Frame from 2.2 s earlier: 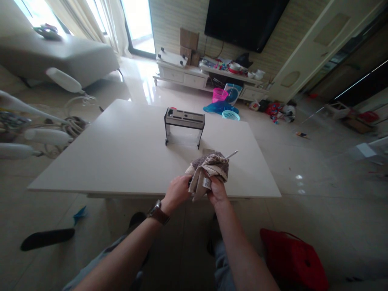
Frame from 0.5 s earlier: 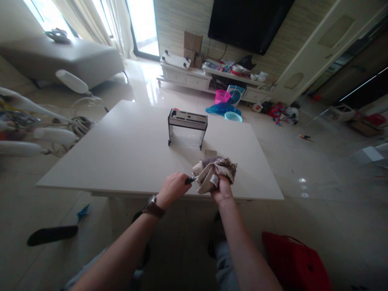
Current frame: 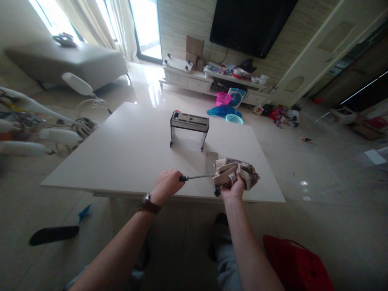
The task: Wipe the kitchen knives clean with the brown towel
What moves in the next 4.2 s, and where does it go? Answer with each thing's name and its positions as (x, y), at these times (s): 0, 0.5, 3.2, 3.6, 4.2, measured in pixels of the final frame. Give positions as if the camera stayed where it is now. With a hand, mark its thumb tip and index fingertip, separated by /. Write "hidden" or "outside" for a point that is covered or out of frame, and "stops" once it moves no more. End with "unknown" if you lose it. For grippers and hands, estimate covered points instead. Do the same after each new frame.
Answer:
brown patterned towel: (235, 173) (219, 171) (177, 179) (161, 192) (217, 175)
black-handled sharpening steel: (199, 177) (202, 168) (160, 201) (143, 204) (187, 200)
left hand: (182, 180)/(181, 183) (187, 179)/(185, 183) (144, 215)/(148, 213) (128, 214)/(134, 204) (181, 212)/(179, 216)
right hand: (236, 169)/(232, 166) (216, 170)/(217, 168) (172, 186)/(174, 183) (156, 201)/(160, 196) (214, 179)/(220, 171)

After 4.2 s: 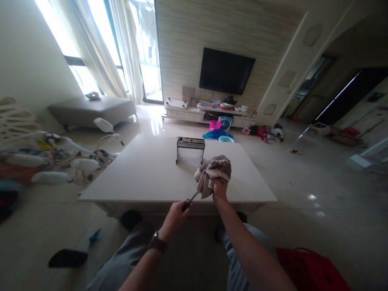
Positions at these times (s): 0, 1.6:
brown patterned towel: (213, 172) (239, 168)
black-handled sharpening steel: (194, 196) (207, 186)
left hand: (191, 205)/(189, 210) (195, 194)/(195, 198)
right hand: (211, 175)/(215, 170) (234, 167)/(236, 167)

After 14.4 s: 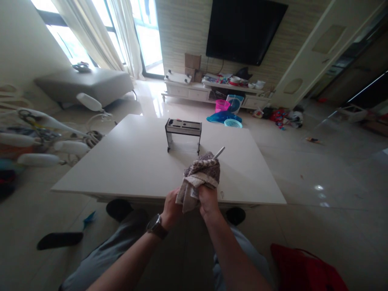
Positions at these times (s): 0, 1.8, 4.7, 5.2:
brown patterned towel: (200, 177) (197, 178) (233, 181) (235, 182)
black-handled sharpening steel: (218, 155) (215, 157) (211, 160) (211, 162)
left hand: (188, 195)/(186, 200) (183, 197)/(182, 203) (208, 174)/(202, 183) (211, 187)/(211, 189)
right hand: (192, 179)/(199, 171) (190, 178)/(197, 169) (247, 187)/(257, 186) (209, 184)/(206, 181)

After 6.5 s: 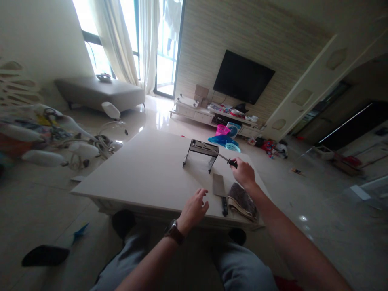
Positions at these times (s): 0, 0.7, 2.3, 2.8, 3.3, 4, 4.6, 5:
black-handled sharpening steel: (225, 159) (220, 146) (203, 147) stops
black-handled cleaver: (220, 191) (220, 191) (220, 191) (220, 189) (226, 181) (227, 141) (218, 139) (217, 139)
left hand: (206, 203)/(210, 195) (203, 199)/(205, 191) (203, 198)/(205, 196) (205, 204)/(207, 203) (206, 205)/(208, 204) (203, 203)/(201, 181) (202, 200)/(196, 176) (203, 203)/(198, 178)
right hand: (231, 166)/(232, 162) (233, 148)/(231, 145) (217, 174)/(221, 175) (222, 207)/(225, 209) (243, 182)/(244, 182) (235, 132)/(232, 128) (224, 132)/(219, 129) (224, 129)/(221, 125)

